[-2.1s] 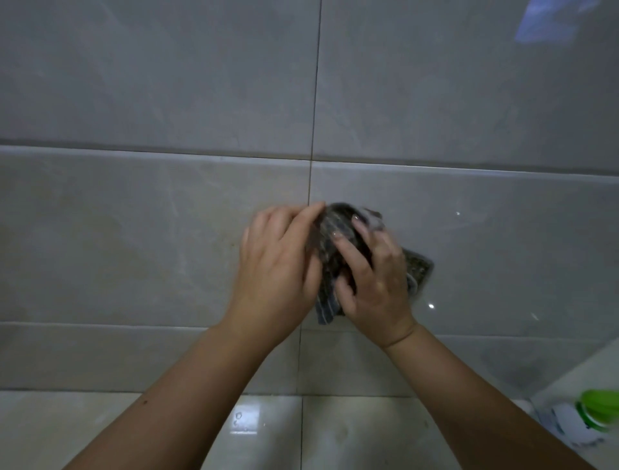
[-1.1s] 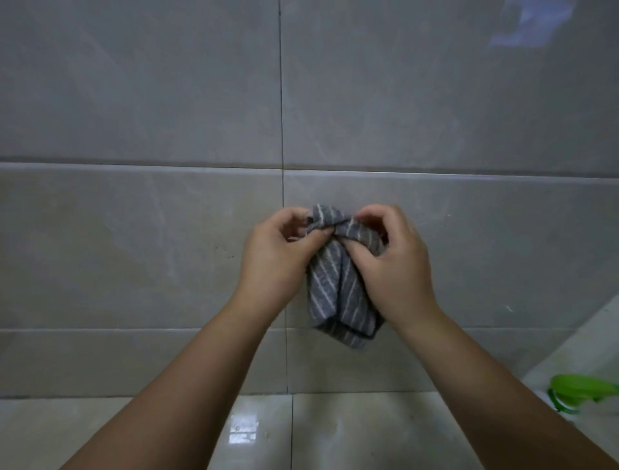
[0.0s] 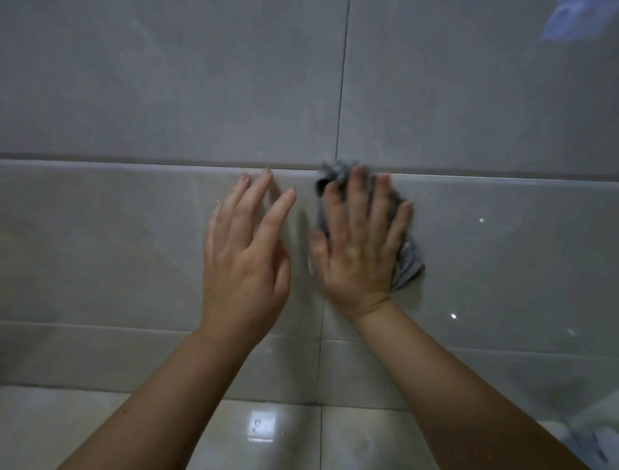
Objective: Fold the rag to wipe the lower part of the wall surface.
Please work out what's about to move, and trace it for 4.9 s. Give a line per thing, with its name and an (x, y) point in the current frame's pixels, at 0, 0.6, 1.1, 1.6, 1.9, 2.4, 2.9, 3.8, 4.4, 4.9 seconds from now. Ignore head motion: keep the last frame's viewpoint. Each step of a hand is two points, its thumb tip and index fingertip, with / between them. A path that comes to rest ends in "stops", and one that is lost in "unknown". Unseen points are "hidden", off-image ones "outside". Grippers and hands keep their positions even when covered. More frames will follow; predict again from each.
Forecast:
gray striped rag: (368, 225) (364, 256) (389, 223) (399, 220) (371, 280) (368, 258) (465, 308) (346, 315) (486, 335) (331, 240)
left hand: (273, 243)/(283, 188) (274, 245)/(276, 188) (298, 256)/(304, 202) (292, 255)/(298, 200) (286, 259)/(286, 204) (289, 262)/(296, 212) (294, 285)/(299, 240) (294, 300)/(301, 255) (301, 296)/(303, 249) (187, 309)/(183, 251)
right hand: (322, 223)/(340, 174) (326, 259)/(324, 221) (348, 225)/(367, 179) (366, 210)/(395, 168) (344, 279)/(339, 246) (328, 258)/(333, 221) (432, 303)/(436, 277) (321, 325)/(305, 292) (449, 334)/(451, 305) (290, 256)/(282, 209)

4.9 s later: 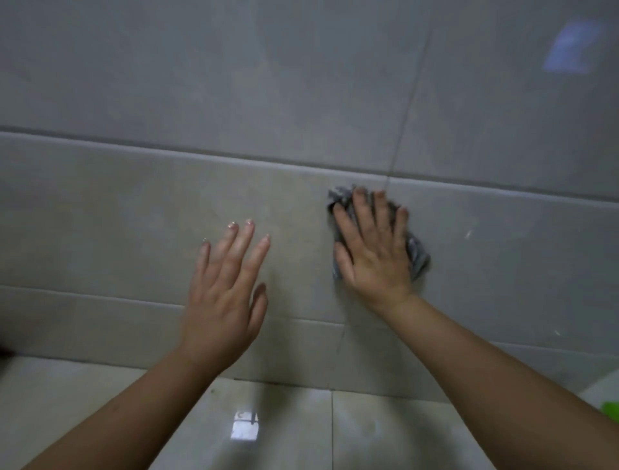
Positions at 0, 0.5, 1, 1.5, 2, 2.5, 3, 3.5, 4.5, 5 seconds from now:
gray striped rag: (375, 235) (391, 196) (342, 247) (302, 254) (249, 248) (193, 214) (129, 183) (87, 178) outside (66, 271)
left hand: (255, 283)/(257, 234) (224, 242)/(216, 178) (195, 238)/(165, 196) (170, 231)/(134, 199) (123, 236)/(83, 205) (74, 243)/(30, 211) outside outside outside outside
right hand: (336, 246)/(337, 205) (361, 201)/(353, 153) (315, 258)/(297, 225) (281, 267)/(257, 240) (236, 258)/(209, 232) (170, 224)/(144, 190) (109, 204)/(70, 168) (66, 190)/(19, 150) outside (61, 290)/(30, 275)

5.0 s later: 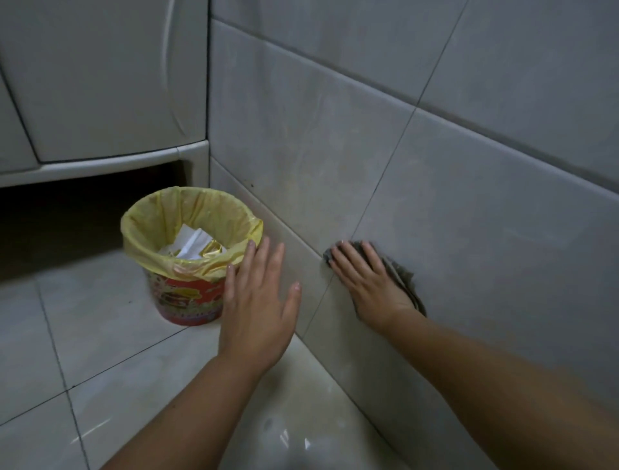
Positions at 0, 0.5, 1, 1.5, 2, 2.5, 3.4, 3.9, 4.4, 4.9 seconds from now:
gray striped rag: (375, 276) (455, 269) (576, 377) (548, 444) (593, 435) outside outside outside (587, 303) (401, 172)
left hand: (294, 280)/(278, 236) (328, 283)/(309, 240) (398, 297)/(379, 248) (419, 321)/(400, 269) (489, 358)/(463, 297) (506, 377)/(483, 312) outside/(609, 363) (609, 371)/(549, 269) (408, 264)/(396, 216) (303, 215)/(294, 180)
right hand: (364, 292)/(345, 260) (426, 272)/(410, 227) (538, 366)/(506, 314) (527, 442)/(487, 387) (567, 439)/(536, 384) outside outside outside (532, 285)/(520, 231) (369, 173)/(364, 128)

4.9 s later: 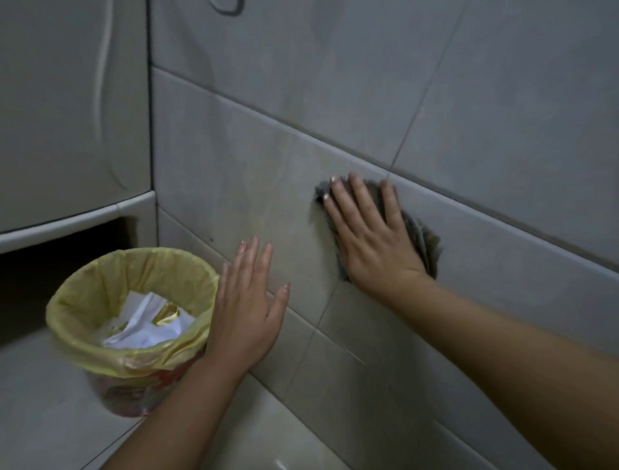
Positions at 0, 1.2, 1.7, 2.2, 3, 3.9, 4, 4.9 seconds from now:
gray striped rag: (379, 231) (283, 159) (306, 284) (275, 264) (307, 312) (287, 284) (264, 246) (269, 329)
left hand: (281, 283)/(266, 243) (215, 270)/(200, 234) (215, 277)/(202, 242) (220, 284)/(208, 250) (257, 340)/(252, 306) (202, 327)/(194, 297) (199, 326)/(192, 296) (206, 343)/(203, 311)
right hand: (346, 232)/(338, 189) (250, 166)/(239, 127) (289, 286)/(270, 253) (258, 275)/(243, 246) (291, 318)/(267, 289) (268, 285)/(248, 252) (243, 252)/(226, 220) (260, 346)/(249, 324)

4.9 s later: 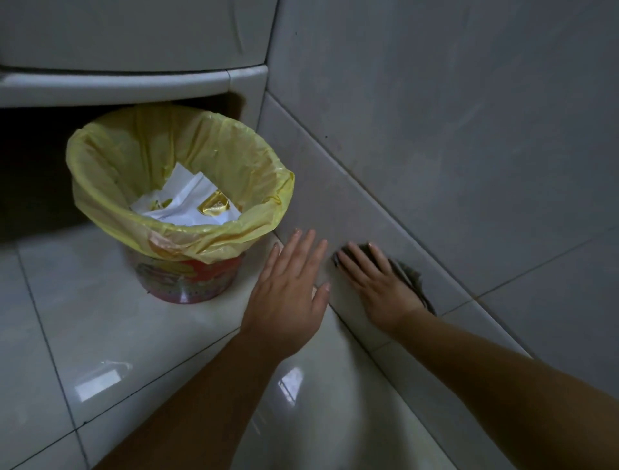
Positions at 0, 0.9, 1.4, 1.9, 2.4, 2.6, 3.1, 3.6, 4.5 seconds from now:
gray striped rag: (383, 278) (409, 353) (470, 353) (603, 424) (439, 370) (441, 397) (557, 441) outside (512, 441)
left hand: (324, 281)/(320, 239) (330, 301)/(323, 262) (384, 352)/(367, 293) (483, 405)/(454, 318) (415, 410)/(401, 339) (416, 408)/(402, 337) (470, 427)/(450, 349) outside/(534, 381) outside/(475, 395)
right hand: (372, 297)/(355, 265) (384, 361)/(362, 329) (456, 370)/(424, 325) (568, 424)/(534, 361) (409, 378)/(391, 338) (415, 407)/(391, 370) (537, 455)/(494, 396) outside (486, 447)/(458, 395)

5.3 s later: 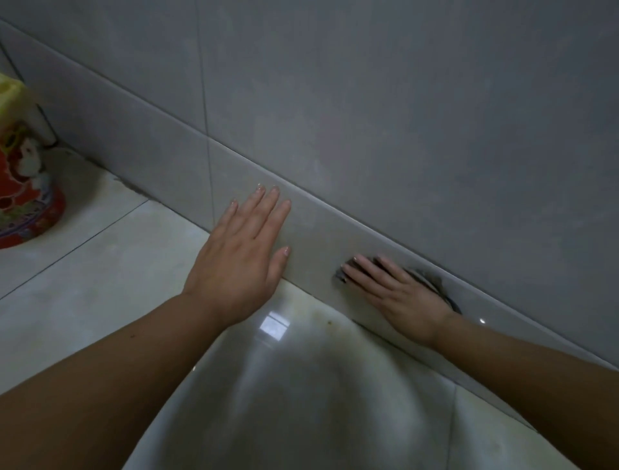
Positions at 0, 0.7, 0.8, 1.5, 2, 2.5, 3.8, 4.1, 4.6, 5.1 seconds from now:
gray striped rag: (399, 287) (441, 295) (383, 262) (381, 285) (362, 307) (409, 361) (465, 322) (400, 249) (357, 248) (343, 250)
left hand: (286, 245)/(282, 198) (284, 261)/(283, 212) (278, 264)/(275, 215) (229, 281)/(226, 230) (212, 294)/(210, 251) (366, 318)/(348, 262) (347, 276)/(350, 246) (274, 302)/(281, 261) (247, 291)/(247, 246) (219, 308)/(217, 259)
right hand: (382, 293)/(354, 268) (412, 299)/(380, 273) (366, 275)/(338, 249) (357, 298)/(335, 275) (341, 317)/(327, 303) (414, 337)/(374, 310) (505, 300)/(472, 278) (381, 269)/(359, 233) (348, 254)/(319, 228) (331, 258)/(305, 222)

